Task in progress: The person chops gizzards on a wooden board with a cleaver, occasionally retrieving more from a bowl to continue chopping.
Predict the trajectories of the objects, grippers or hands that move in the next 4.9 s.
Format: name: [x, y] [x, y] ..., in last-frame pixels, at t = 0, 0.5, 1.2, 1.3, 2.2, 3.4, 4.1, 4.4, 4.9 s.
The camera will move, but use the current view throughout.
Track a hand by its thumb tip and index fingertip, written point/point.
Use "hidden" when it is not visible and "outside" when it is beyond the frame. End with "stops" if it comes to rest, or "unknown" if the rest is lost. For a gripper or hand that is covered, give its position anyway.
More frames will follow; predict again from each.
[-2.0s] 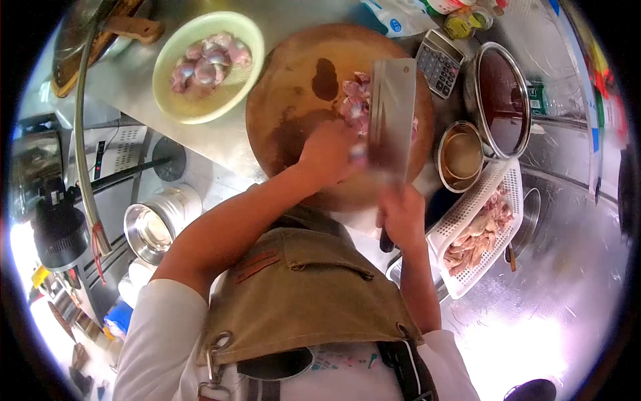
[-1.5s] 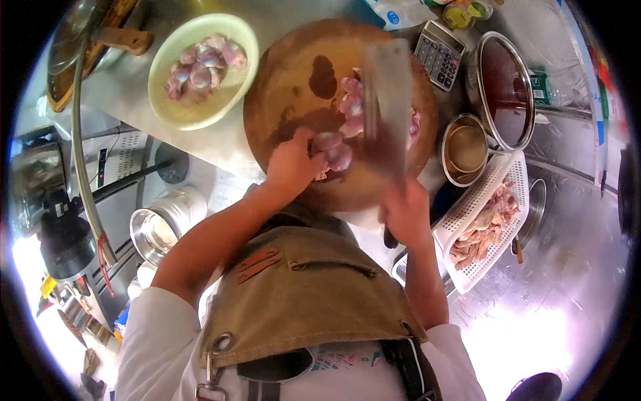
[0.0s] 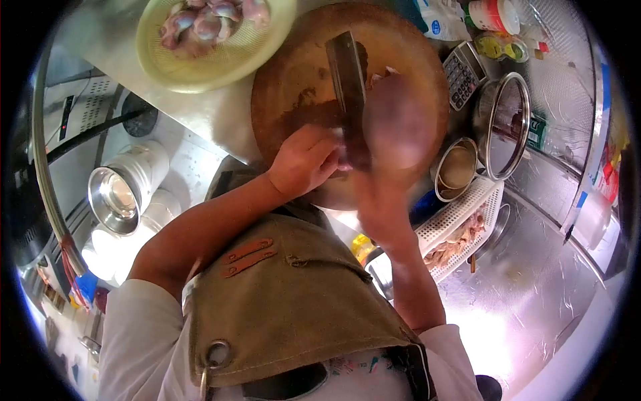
steel cleaver with dark handle: [351, 108] [349, 102] [487, 148] [489, 175] [445, 183] [446, 208] [404, 147] [375, 110] [359, 94]
raw pink gizzard: [340, 152] [339, 152] [358, 155] [390, 156] hidden hidden hidden hidden hidden
raw pink gizzard: hidden hidden hidden hidden [248, 14] hidden [354, 159] [344, 157] [338, 155]
left hand: [333, 156]/[339, 145] [336, 155]/[335, 146] [361, 160]/[353, 146] [402, 181]/[396, 158] outside [341, 82]/[328, 72] [347, 153]/[349, 139] [340, 146]/[344, 137] [336, 146]/[340, 134]
right hand: [363, 174]/[367, 173] [351, 164]/[358, 160] [451, 190]/[440, 200] [451, 212]/[438, 223] [416, 230]/[404, 245] [415, 246]/[400, 249] [390, 206]/[387, 206] [368, 174]/[370, 176] [353, 164]/[357, 160]

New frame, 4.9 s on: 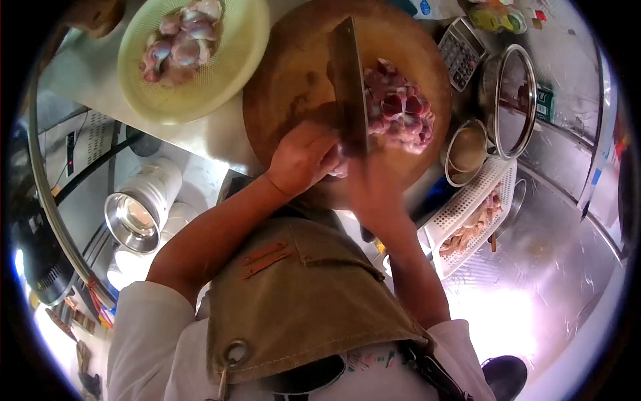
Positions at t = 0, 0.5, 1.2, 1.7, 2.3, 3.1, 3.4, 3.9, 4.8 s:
steel cleaver with dark handle: [351, 95] [357, 100] [338, 111] [332, 95] [459, 168] [416, 180] [381, 139] [352, 112] [390, 92]
raw pink gizzard: [338, 160] [336, 164] [331, 164] [330, 167] [335, 165] [342, 163] [350, 178] [337, 168] [335, 164]
left hand: [335, 151]/[337, 139] [325, 172]/[334, 160] [326, 152]/[325, 150] [324, 162]/[325, 158] [347, 176]/[346, 172] [329, 172]/[311, 171] [346, 168]/[348, 156] [334, 160]/[335, 151] [321, 174]/[324, 167]
right hand: [353, 170]/[357, 164] [350, 161]/[355, 155] [346, 187]/[347, 173] [336, 155]/[343, 149] [428, 215]/[419, 221] [398, 229]/[394, 237] [374, 202]/[380, 203] [351, 180]/[360, 183] [374, 158]/[373, 166]

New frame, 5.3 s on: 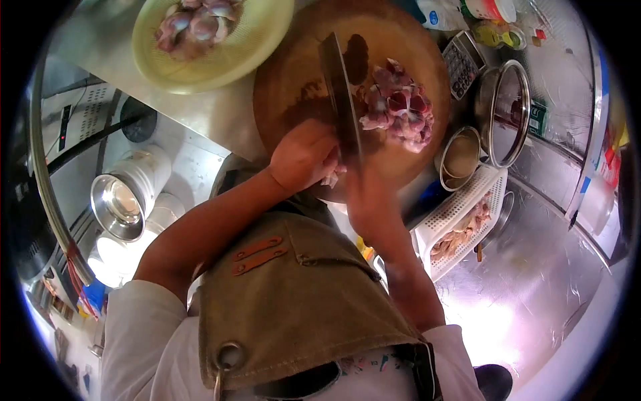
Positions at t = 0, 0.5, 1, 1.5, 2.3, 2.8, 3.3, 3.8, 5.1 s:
steel cleaver with dark handle: [342, 105] [338, 97] [429, 94] [470, 216] [429, 181] [421, 179] [370, 125] [400, 117] [345, 94]
raw pink gizzard: [334, 165] [332, 171] [338, 150] [401, 137] [388, 149] stops
raw pink gizzard: hidden hidden hidden hidden [220, 23] [327, 117] [342, 150] hidden [333, 153]
left hand: [333, 154]/[333, 148] [332, 161]/[331, 154] [336, 155]/[339, 144] [425, 174]/[421, 152] outside/[232, 4] [333, 126]/[330, 111] [327, 156]/[333, 148] [354, 169]/[357, 159] [326, 145]/[330, 134]
right hand: [348, 172]/[356, 172] [343, 159]/[349, 152] [409, 148]/[399, 159] [438, 243]/[426, 252] [406, 232]/[399, 244] [401, 232]/[394, 242] [365, 192]/[365, 198] [384, 180]/[380, 187] [342, 158]/[350, 158]

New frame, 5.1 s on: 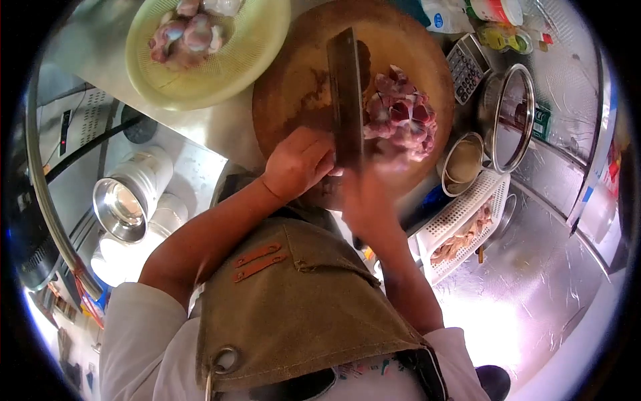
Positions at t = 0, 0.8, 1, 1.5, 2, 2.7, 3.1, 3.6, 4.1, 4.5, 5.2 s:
steel cleaver with dark handle: [347, 105] [335, 106] [331, 111] [328, 96] [463, 139] [420, 178] [363, 122] [345, 104] [377, 97] [338, 117] [341, 99]
raw pink gizzard: [334, 165] [333, 156] [333, 157] [331, 164] [379, 160] [333, 158] [333, 170] [337, 168] [341, 164] [335, 165] [334, 165]
left hand: [327, 157]/[331, 146] [322, 166]/[323, 157] [323, 162]/[323, 152] [322, 172]/[323, 162] [349, 189]/[352, 182] [333, 164]/[322, 150] [333, 164]/[339, 153] [329, 161]/[332, 153] [321, 178]/[335, 165] [327, 171]/[332, 162] [326, 180]/[327, 173]
right hand: [342, 171]/[351, 170] [342, 179]/[347, 183] [339, 182]/[344, 177] [333, 155]/[342, 148] [430, 191]/[419, 205] [400, 228]/[393, 237] [362, 187]/[369, 191] [350, 176]/[360, 178] [359, 160]/[366, 162] [349, 187]/[357, 187] [338, 165]/[349, 163]

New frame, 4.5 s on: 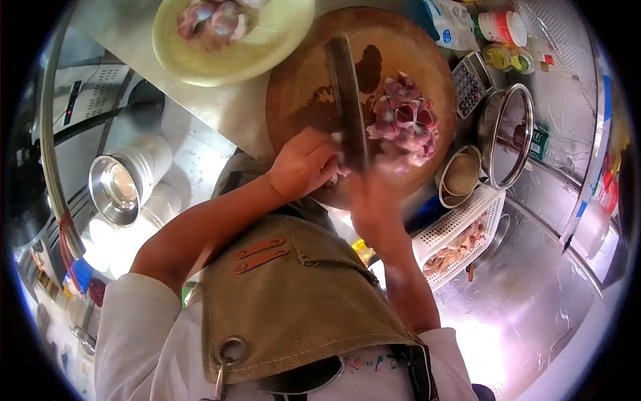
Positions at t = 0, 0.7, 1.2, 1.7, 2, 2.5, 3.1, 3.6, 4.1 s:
steel cleaver with dark handle: [349, 110] [352, 95] [494, 165] [462, 223] [437, 201] [437, 203] [409, 188] [426, 206] [410, 168]
raw pink gizzard: [339, 160] [336, 162] [343, 159] [396, 162] [396, 162] hidden hidden hidden hidden
raw pink gizzard: hidden hidden hidden hidden hidden [253, 6] [331, 125] [355, 144] [351, 163]
left hand: [332, 162]/[338, 153] [328, 174]/[331, 166] [346, 169]/[345, 150] [354, 50]/[347, 34] outside outside [312, 144]/[302, 144] [355, 148]/[356, 132] [344, 158]/[335, 137]
right hand: [353, 177]/[359, 179] [343, 157]/[353, 158] [457, 207]/[444, 214] [430, 255]/[418, 264] [411, 246]/[400, 259] [406, 250]/[396, 263] [389, 241]/[382, 254] [398, 251]/[389, 260] [392, 224]/[386, 233]

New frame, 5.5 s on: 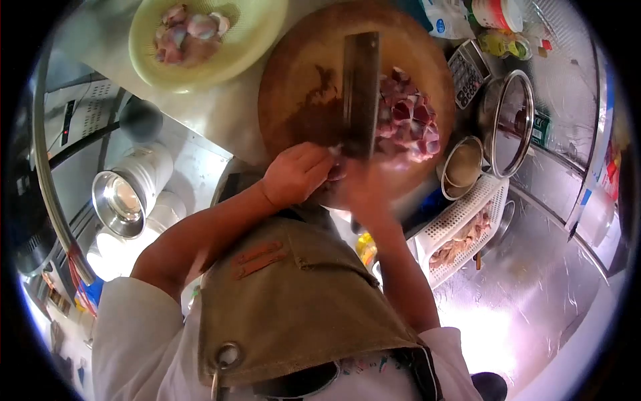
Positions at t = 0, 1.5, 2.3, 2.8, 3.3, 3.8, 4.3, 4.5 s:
steel cleaver with dark handle: [361, 102] [404, 97] [455, 205] [389, 121] [363, 89] [347, 79] [358, 79] [381, 79]
raw pink gizzard: [335, 165] [348, 156] [365, 191] [351, 153] [345, 152] [344, 151] [344, 152] [342, 145]
left hand: [321, 175]/[329, 163] [334, 194]/[349, 184] [371, 199]/[368, 181] [347, 157]/[337, 141] [338, 140]/[344, 132] [337, 142]/[339, 132] [336, 161]/[342, 150] [328, 145]/[333, 131]
right hand: [350, 167]/[357, 169] [385, 159]/[381, 175] [420, 246]/[409, 254] [384, 187]/[387, 192] [371, 161]/[381, 165] [362, 152]/[372, 155] [360, 140]/[372, 142] [373, 154]/[381, 159]

